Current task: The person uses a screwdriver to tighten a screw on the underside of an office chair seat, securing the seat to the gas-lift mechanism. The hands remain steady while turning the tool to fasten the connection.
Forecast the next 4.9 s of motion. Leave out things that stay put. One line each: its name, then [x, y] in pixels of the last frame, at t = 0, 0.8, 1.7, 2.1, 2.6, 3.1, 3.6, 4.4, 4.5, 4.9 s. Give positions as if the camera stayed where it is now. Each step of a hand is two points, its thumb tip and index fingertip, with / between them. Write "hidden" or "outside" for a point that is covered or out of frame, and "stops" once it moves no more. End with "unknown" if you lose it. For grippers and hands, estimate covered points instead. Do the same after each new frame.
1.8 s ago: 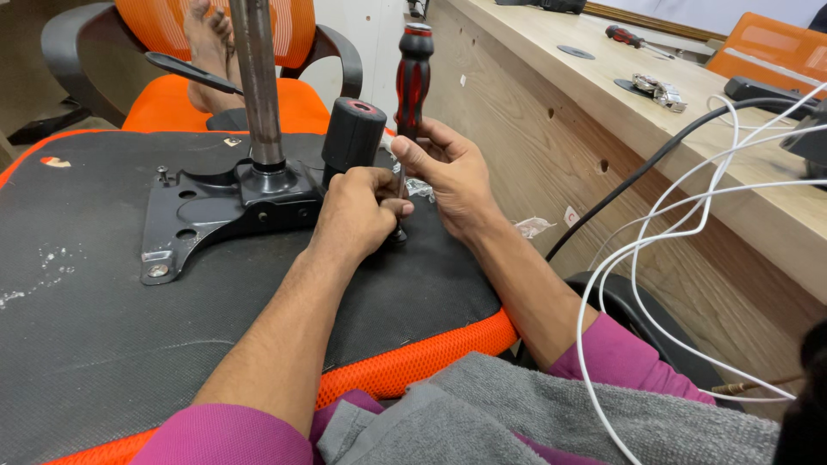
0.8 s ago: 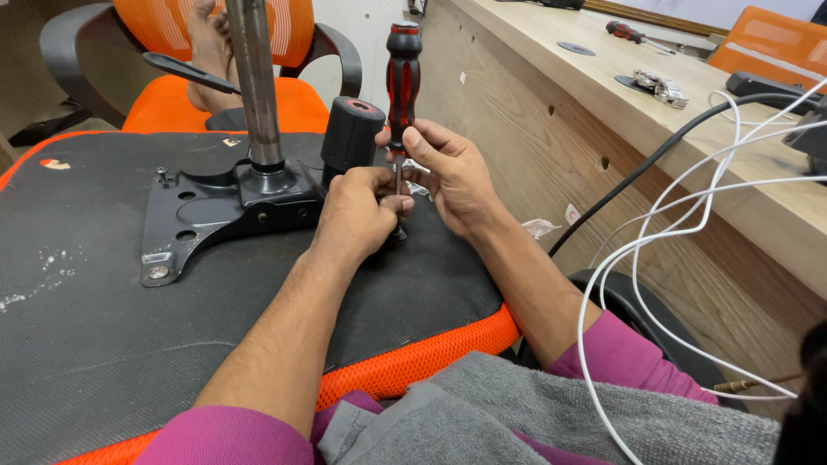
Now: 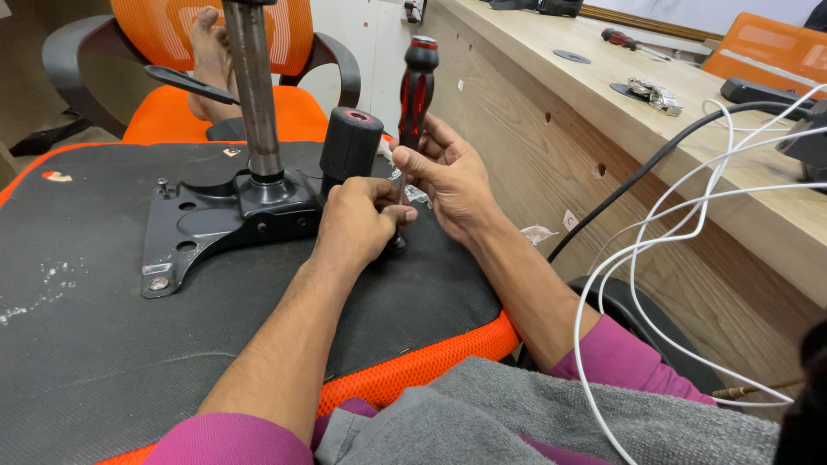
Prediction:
left hand: [415, 209]/[404, 204] [403, 218]/[399, 208] [406, 214]/[401, 213] [405, 207]/[405, 215] [408, 207]/[398, 210] [409, 205]/[402, 212] [405, 203]/[402, 207] [412, 208]/[402, 208] [411, 211]/[392, 217] [413, 207]/[403, 208]
right hand: [403, 152]/[402, 115] [410, 145]/[387, 138] [405, 146]/[396, 128] [406, 144]/[395, 129] [408, 145]/[392, 129] [403, 146]/[386, 138] [409, 143]/[387, 138] [401, 148]/[392, 129] stops

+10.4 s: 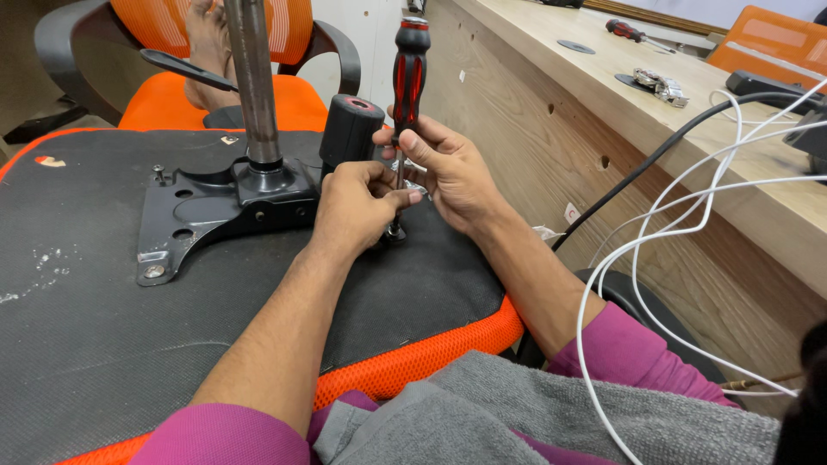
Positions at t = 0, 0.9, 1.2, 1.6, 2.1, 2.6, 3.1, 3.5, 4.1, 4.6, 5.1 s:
red and black screwdriver: [406, 112] [413, 115] [414, 116] [399, 115] [393, 116] [390, 118] [393, 116] [391, 117] [394, 115] [403, 115] [406, 116]
left hand: [411, 200]/[394, 198] [410, 208]/[402, 200] [408, 208]/[404, 196] [404, 192]/[404, 196] [403, 186]/[405, 192] [405, 178]/[407, 188] [406, 183]/[405, 193] [405, 187]/[400, 196] [401, 194]/[397, 190] [403, 195]/[399, 192] [406, 198]/[394, 201]
right hand: [407, 135]/[388, 127] [407, 134]/[387, 122] [408, 134]/[394, 118] [409, 129]/[388, 131] [407, 137]/[385, 132] [406, 135]/[380, 137] [404, 139]/[386, 127] [394, 147]/[388, 115] [406, 139]/[393, 113] [414, 133]/[396, 110] [398, 141]/[391, 125]

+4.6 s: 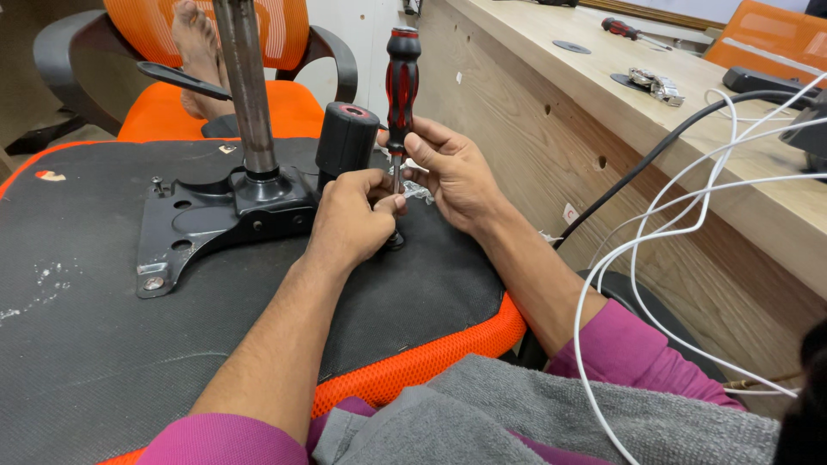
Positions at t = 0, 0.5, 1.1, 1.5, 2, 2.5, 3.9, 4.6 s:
right hand: [410, 138]/[392, 115] [395, 147]/[388, 130] [398, 142]/[390, 115] [400, 145]/[386, 129] [405, 136]/[384, 135] [404, 140]/[381, 140] [393, 140]/[381, 134] [390, 147]/[380, 126]

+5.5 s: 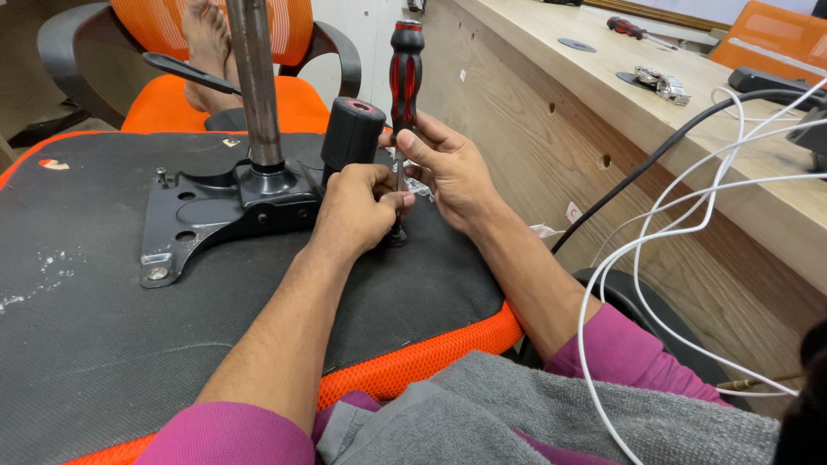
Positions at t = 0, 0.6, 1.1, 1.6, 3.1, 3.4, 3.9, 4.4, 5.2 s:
red and black screwdriver: [403, 114] [399, 114] [392, 115] [384, 115] [391, 114] [398, 113] stops
left hand: [409, 197]/[397, 203] [401, 190]/[405, 194] [391, 214]/[399, 205] [404, 183]/[409, 188] [401, 209]/[398, 197] [406, 208]/[399, 196] [403, 195]/[402, 193] [399, 200]/[402, 190] [399, 209]/[400, 193]
right hand: [408, 135]/[394, 116] [395, 139]/[392, 119] [408, 134]/[384, 128] [398, 126]/[373, 117] [404, 138]/[384, 129] [402, 136]/[395, 112] [396, 143]/[391, 120] stops

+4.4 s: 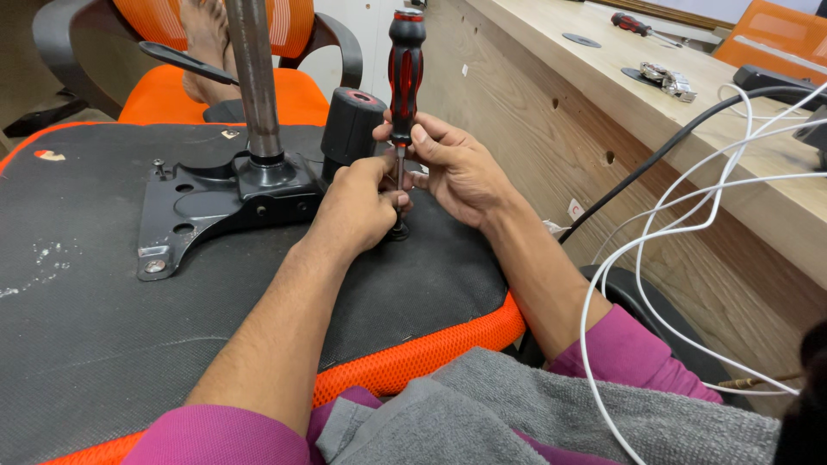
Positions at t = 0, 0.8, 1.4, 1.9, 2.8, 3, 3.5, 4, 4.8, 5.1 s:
red and black screwdriver: [403, 107] [405, 108] [401, 107] [408, 104] [401, 105] [396, 106] [408, 104] [429, 114] [409, 106] [403, 106]
left hand: [400, 195]/[403, 186] [400, 205]/[401, 188] [405, 206]/[398, 188] [398, 199]/[400, 164] [405, 192]/[401, 186] [407, 198]/[405, 182] [408, 211]/[398, 198] [407, 201]/[407, 192] [400, 202]/[403, 193] [402, 205]/[404, 192]
right hand: [418, 126]/[390, 122] [410, 130]/[394, 118] [401, 127]/[393, 106] [418, 120]/[404, 97] [386, 132]/[389, 115] [407, 126]/[389, 101] [407, 125]/[393, 105] [381, 144]/[403, 130] [378, 141]/[412, 115] [409, 131]/[396, 89]

